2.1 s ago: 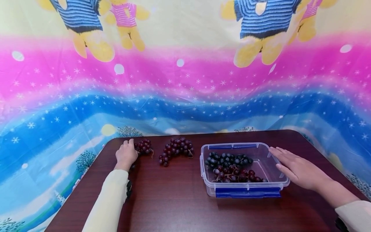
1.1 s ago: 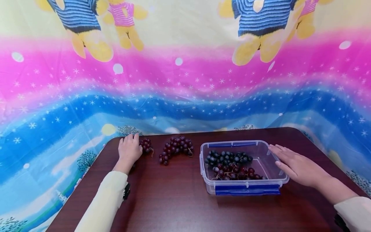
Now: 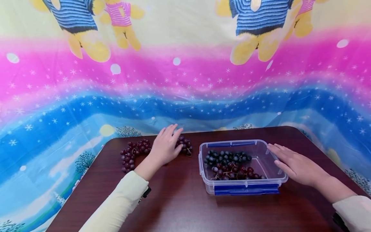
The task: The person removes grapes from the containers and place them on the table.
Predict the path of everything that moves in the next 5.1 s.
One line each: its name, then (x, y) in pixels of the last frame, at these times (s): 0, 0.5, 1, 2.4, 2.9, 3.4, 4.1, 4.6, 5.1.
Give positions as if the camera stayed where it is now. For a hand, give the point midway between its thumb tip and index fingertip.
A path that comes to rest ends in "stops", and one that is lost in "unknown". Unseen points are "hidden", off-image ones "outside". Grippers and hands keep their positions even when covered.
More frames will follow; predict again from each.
left hand: (184, 137) (212, 145) (234, 162) (249, 177) (247, 175) (247, 172) (247, 170) (246, 170) (248, 167)

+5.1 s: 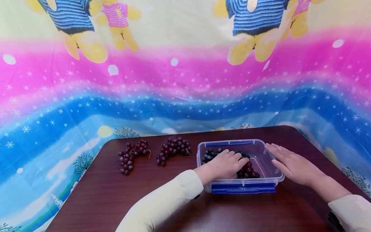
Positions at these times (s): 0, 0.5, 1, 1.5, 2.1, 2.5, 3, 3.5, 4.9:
red grape bunch: (237, 170) (235, 171) (234, 171) (234, 169) (233, 167) (233, 165) (232, 158) (227, 150) (182, 142)
left hand: (246, 166) (246, 164) (242, 162) (245, 161) (245, 158) (245, 157) (245, 146) (239, 137) (191, 128)

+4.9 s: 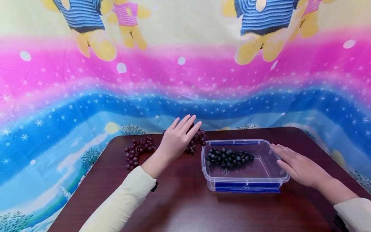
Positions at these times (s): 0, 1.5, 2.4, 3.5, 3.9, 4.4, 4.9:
red grape bunch: (188, 140) (174, 168) (174, 175) (175, 175) (175, 175) (174, 174) (171, 171)
left hand: (197, 126) (183, 157) (180, 164) (180, 166) (181, 166) (182, 167) (184, 166)

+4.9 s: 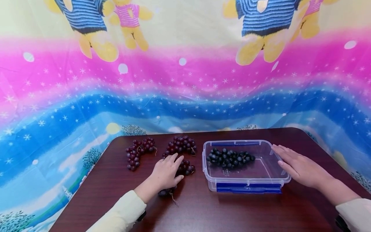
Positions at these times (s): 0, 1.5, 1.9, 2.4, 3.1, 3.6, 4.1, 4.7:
left hand: (185, 167) (218, 152) (232, 154) (241, 160) (241, 160) (239, 162) (237, 163) (234, 161)

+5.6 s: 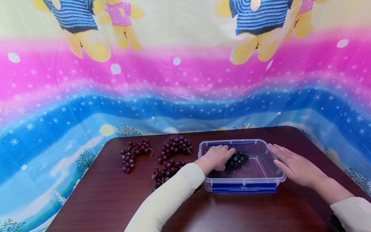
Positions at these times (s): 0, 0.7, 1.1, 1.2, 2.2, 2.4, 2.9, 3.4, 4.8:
black grape bunch: (227, 158) (227, 157) (227, 154) (227, 153) (228, 148) (228, 147) (229, 143) (221, 134) (154, 136)
left hand: (232, 159) (234, 157) (238, 154) (238, 153) (238, 146) (238, 146) (238, 141) (228, 131) (158, 133)

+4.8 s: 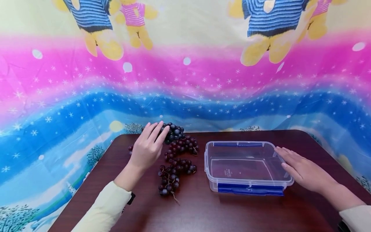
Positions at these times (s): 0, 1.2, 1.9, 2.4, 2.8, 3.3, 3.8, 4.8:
black grape bunch: (163, 133) (137, 153) (132, 162) (133, 169) (134, 173) (136, 177) (137, 181) (138, 183)
left hand: (167, 131) (136, 153) (135, 161) (134, 167) (133, 172) (131, 176) (134, 180) (136, 184)

